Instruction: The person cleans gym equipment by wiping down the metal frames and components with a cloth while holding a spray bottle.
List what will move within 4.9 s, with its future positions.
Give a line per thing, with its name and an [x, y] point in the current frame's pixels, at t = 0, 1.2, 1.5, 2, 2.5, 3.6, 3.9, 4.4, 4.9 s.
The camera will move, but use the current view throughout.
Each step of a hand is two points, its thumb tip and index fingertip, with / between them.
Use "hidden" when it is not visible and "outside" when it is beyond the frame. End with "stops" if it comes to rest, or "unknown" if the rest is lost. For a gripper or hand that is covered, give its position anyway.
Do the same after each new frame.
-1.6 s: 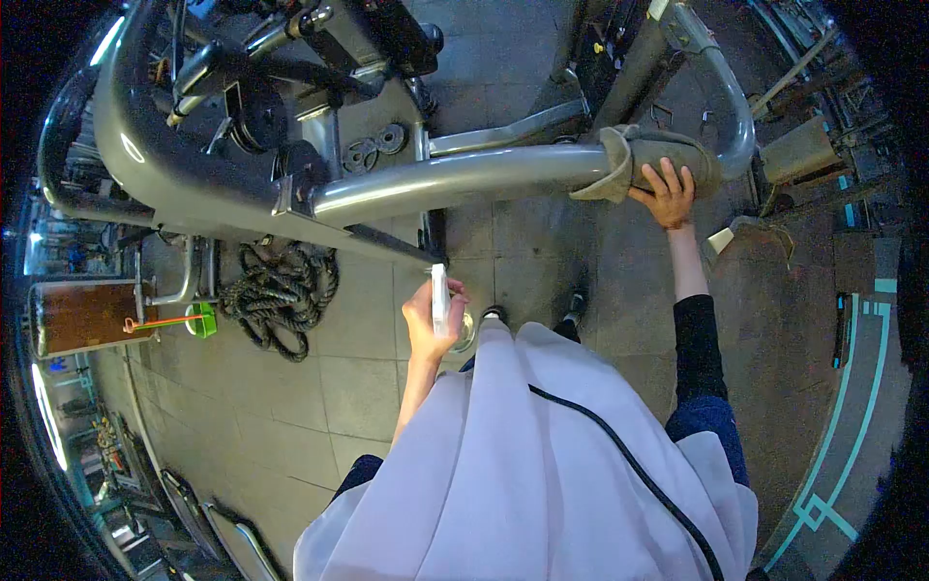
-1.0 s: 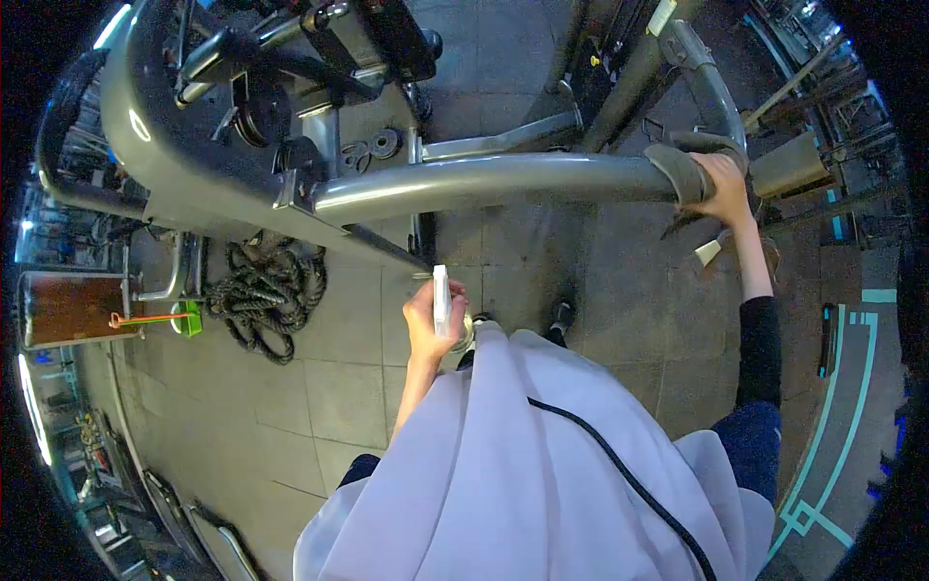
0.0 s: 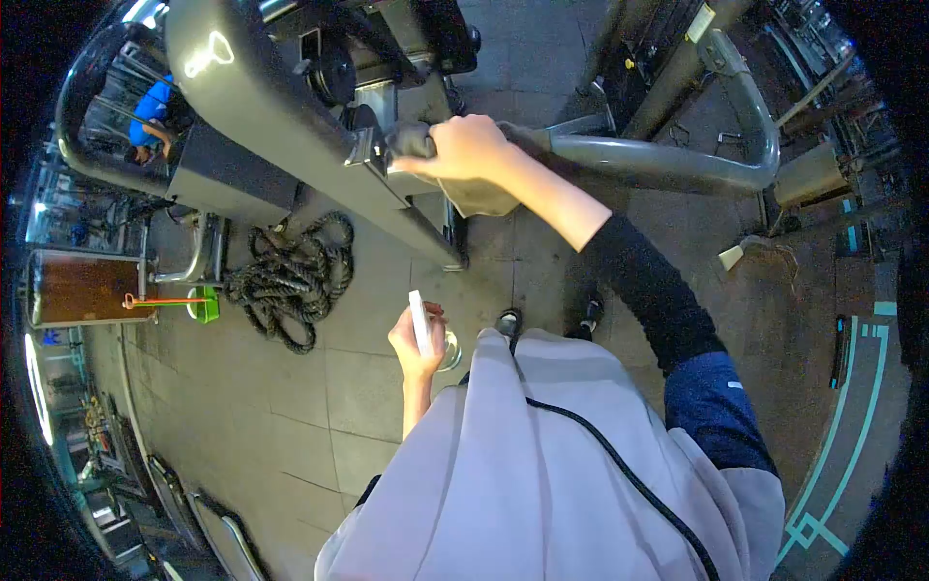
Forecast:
olive-grey cleaning cloth: [473, 167] [756, 154] [759, 153] [761, 155] [761, 153] [569, 159] [547, 158] [696, 170] [748, 162]
clear spray bottle with white trigger: [434, 338] [680, 260] [672, 257] [714, 272] [665, 276] [524, 313] [508, 307] [574, 275] [599, 281]
left hand: [434, 319]/[435, 311] [693, 232]/[686, 229] [679, 222]/[671, 223] [727, 254]/[718, 250] [673, 247]/[664, 245] [521, 288]/[518, 286] [505, 282]/[503, 281] [580, 249]/[577, 247] [603, 257]/[600, 255]
right hand: [402, 174]/[449, 147] [769, 168]/[764, 148] [774, 170]/[766, 149] [770, 169]/[767, 149] [770, 167]/[768, 150] [535, 173]/[529, 140] [525, 177]/[503, 153] [682, 191]/[687, 175] [749, 186]/[756, 154]

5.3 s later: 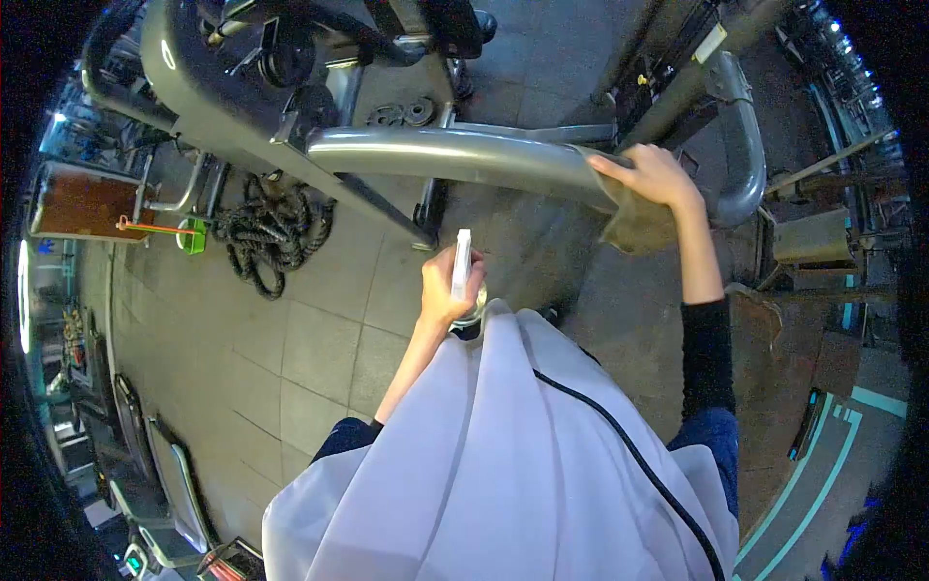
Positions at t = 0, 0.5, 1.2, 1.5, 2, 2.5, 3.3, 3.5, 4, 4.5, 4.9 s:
olive-grey cleaning cloth: [639, 208] [385, 143] [460, 148] [554, 161] [662, 188] [728, 198] [733, 177] [732, 178] [731, 174] [732, 175] [713, 205]
clear spray bottle with white trigger: [466, 288] [376, 306] [365, 283] [392, 283] [494, 285] [618, 285] [661, 304] [639, 300] [637, 301] [663, 297] [536, 321]
left hand: [478, 266]/[478, 261] [382, 287]/[382, 283] [375, 266]/[375, 260] [405, 270]/[405, 263] [511, 274]/[515, 262] [634, 275]/[635, 263] [673, 295]/[667, 289] [655, 284]/[647, 278] [651, 295]/[643, 281] [679, 289]/[668, 278] [545, 293]/[537, 288]
right hand: [594, 169]/[634, 173] [325, 171]/[353, 129] [449, 177]/[415, 166] [538, 187]/[513, 179] [642, 214]/[631, 207] [729, 208]/[739, 182] [764, 189]/[743, 164] [762, 186]/[742, 163] [765, 182]/[746, 159] [767, 178]/[741, 157] [695, 186]/[699, 185]

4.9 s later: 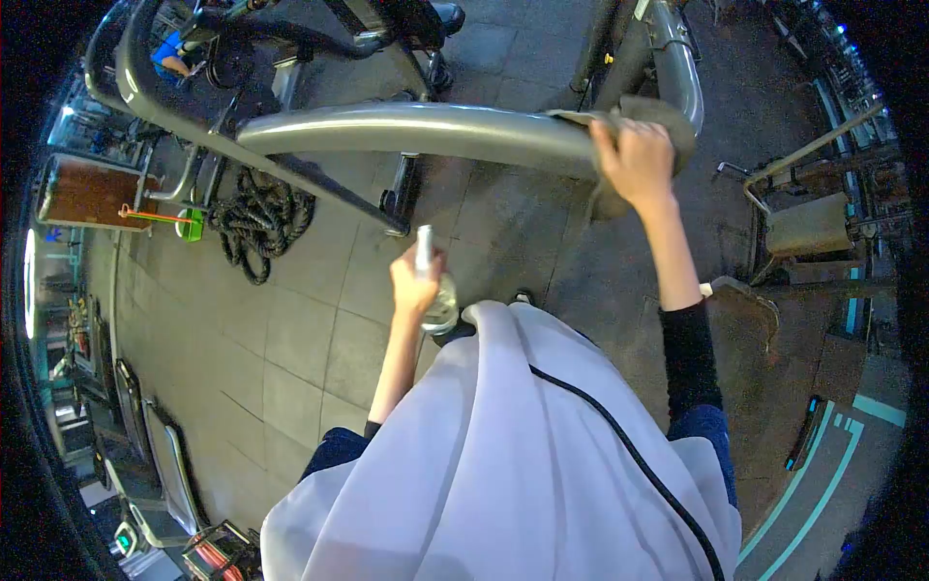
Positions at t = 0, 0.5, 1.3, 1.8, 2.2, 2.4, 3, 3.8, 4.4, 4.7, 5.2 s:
olive-grey cleaning cloth: [627, 148] [477, 148] [523, 138] [621, 147] [599, 147] [528, 143] [431, 148] [621, 154] [361, 133] [375, 128] [608, 161]
clear spray bottle with white trigger: [434, 288] [409, 297] [408, 282] [404, 300] [426, 283] [430, 283] [376, 318] [390, 268] [371, 321] [373, 323] [411, 288]
left hand: [441, 257]/[437, 255] [404, 267]/[405, 265] [408, 254]/[409, 252] [403, 269]/[403, 265] [428, 253]/[429, 249] [436, 252]/[435, 249] [375, 291]/[375, 290] [398, 246]/[400, 239] [373, 298]/[374, 295] [375, 301]/[377, 298] [421, 272]/[421, 263]
right hand: [593, 125]/[612, 131] [400, 88]/[434, 109] [527, 173]/[498, 161] [630, 173]/[621, 176] [601, 159]/[580, 147] [506, 144]/[475, 115] [364, 148]/[406, 115] [628, 183]/[620, 128] [317, 142]/[314, 91] [351, 140]/[372, 92] [640, 152]/[658, 124]

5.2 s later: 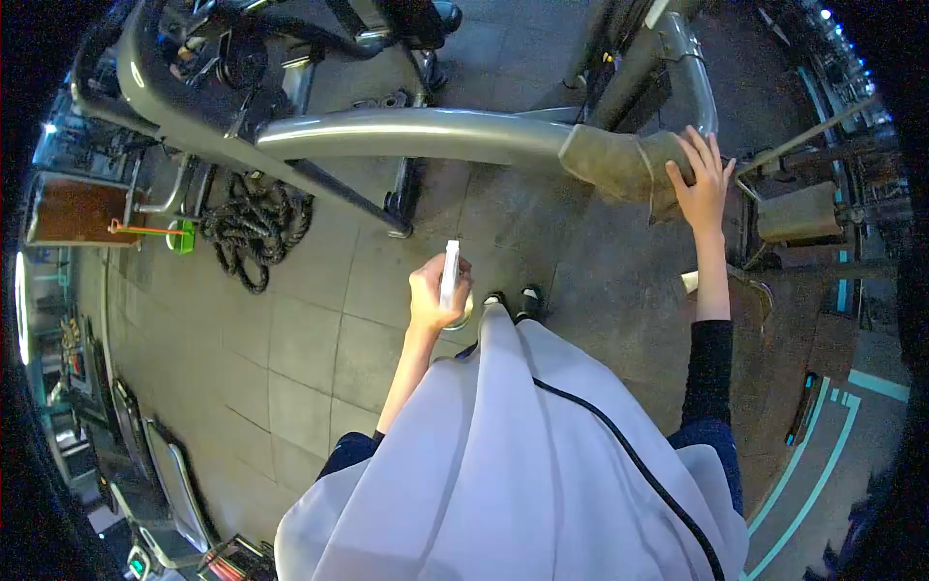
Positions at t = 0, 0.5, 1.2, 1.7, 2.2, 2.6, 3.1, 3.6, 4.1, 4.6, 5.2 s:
olive-grey cleaning cloth: [633, 168] [524, 141] [378, 133] [608, 213] [463, 154] [340, 121] [452, 127] [525, 135] [421, 141] stops
clear spray bottle with white trigger: [454, 295] [424, 293] [378, 326] [379, 334] [374, 330] [363, 328] [328, 352] [351, 341] [347, 314] [549, 310] [599, 315]
left hand: [464, 278]/[463, 269] [400, 268]/[403, 251] [316, 329]/[319, 310] [314, 314]/[324, 295] [318, 313]/[324, 296] [326, 315]/[322, 298] [310, 326]/[317, 299] [358, 321]/[362, 298] [338, 304]/[346, 250] [312, 156]/[243, 124] [306, 139]/[267, 157]
right hand: [663, 161]/[678, 136] [522, 138]/[541, 106] [364, 137]/[382, 101] [663, 208]/[681, 183] [454, 153]/[484, 121] [320, 126]/[343, 91] [478, 178]/[474, 114] [515, 166]/[564, 114] [372, 373]/[363, 235] [519, 349]/[605, 228] [590, 333]/[631, 259]

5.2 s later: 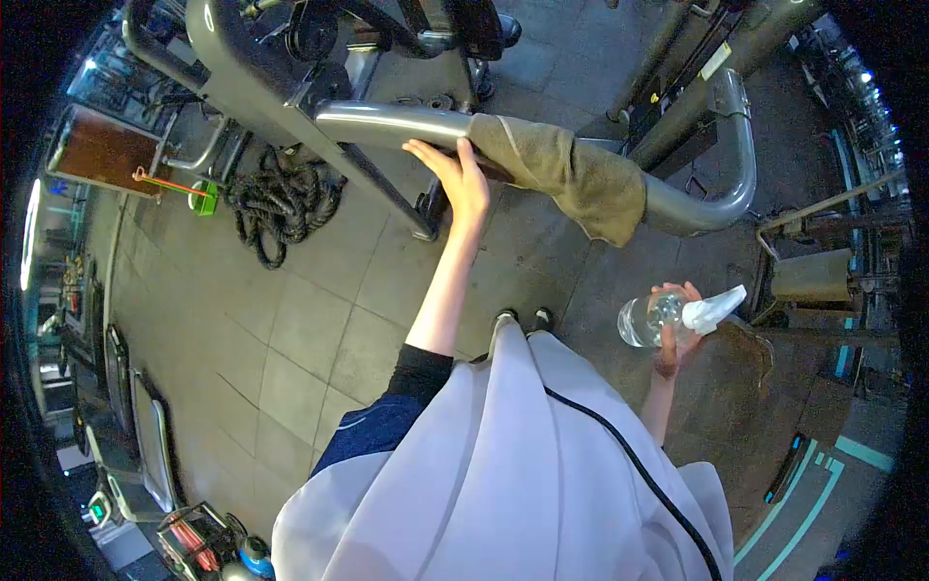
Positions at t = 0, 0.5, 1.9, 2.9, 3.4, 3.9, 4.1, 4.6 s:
olive-grey cleaning cloth: [560, 171] [560, 171] [560, 160] [536, 158] [556, 162] [572, 178] [623, 196] [666, 209]
clear spray bottle with white trigger: [668, 318] [672, 369] [671, 312] [659, 330] [632, 319] [689, 342] [710, 344] [723, 325]
left hand: [463, 139]/[408, 142] [448, 118]/[405, 133] [594, 179]/[596, 155] [517, 146]/[529, 138] [579, 218]/[587, 182] [619, 212]/[633, 161] [674, 240]/[678, 188] [716, 229]/[711, 195]
right hand: [664, 328]/[689, 283] [659, 369]/[696, 351] [673, 314]/[668, 273] [667, 329]/[662, 290] [628, 322]/[627, 275] [694, 348]/[702, 293] [714, 350]/[724, 305] [725, 328]/[732, 303]

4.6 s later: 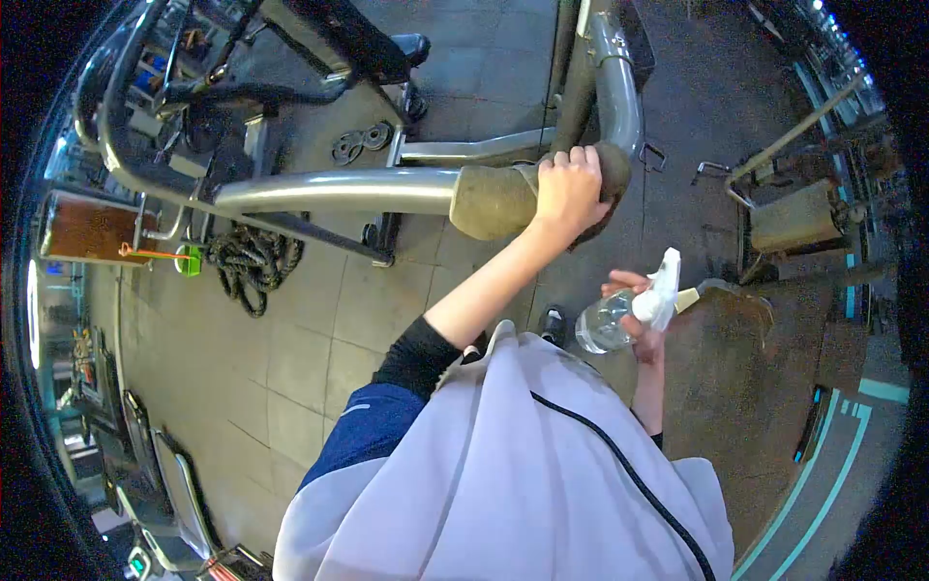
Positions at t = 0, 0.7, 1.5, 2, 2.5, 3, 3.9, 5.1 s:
olive-grey cleaning cloth: [531, 195] [285, 195] [496, 197] [536, 194] [489, 194] [275, 197] [471, 196] [470, 197]
clear spray bottle with white trigger: [621, 315] [594, 339] [625, 327] [649, 315] [627, 332] [573, 357] [606, 344] [629, 256]
left hand: [601, 200]/[578, 162] [316, 204]/[287, 169] [578, 217]/[550, 177] [631, 170]/[596, 147] [559, 220]/[548, 170] [318, 210]/[291, 166] [549, 225]/[545, 168] [537, 217]/[515, 174]
right hand: [619, 320]/[634, 285] [620, 348]/[618, 311] [670, 350]/[675, 278] [682, 320]/[686, 265] [663, 333]/[665, 274] [597, 362]/[613, 303] [621, 346]/[637, 294] [635, 224]/[622, 207]

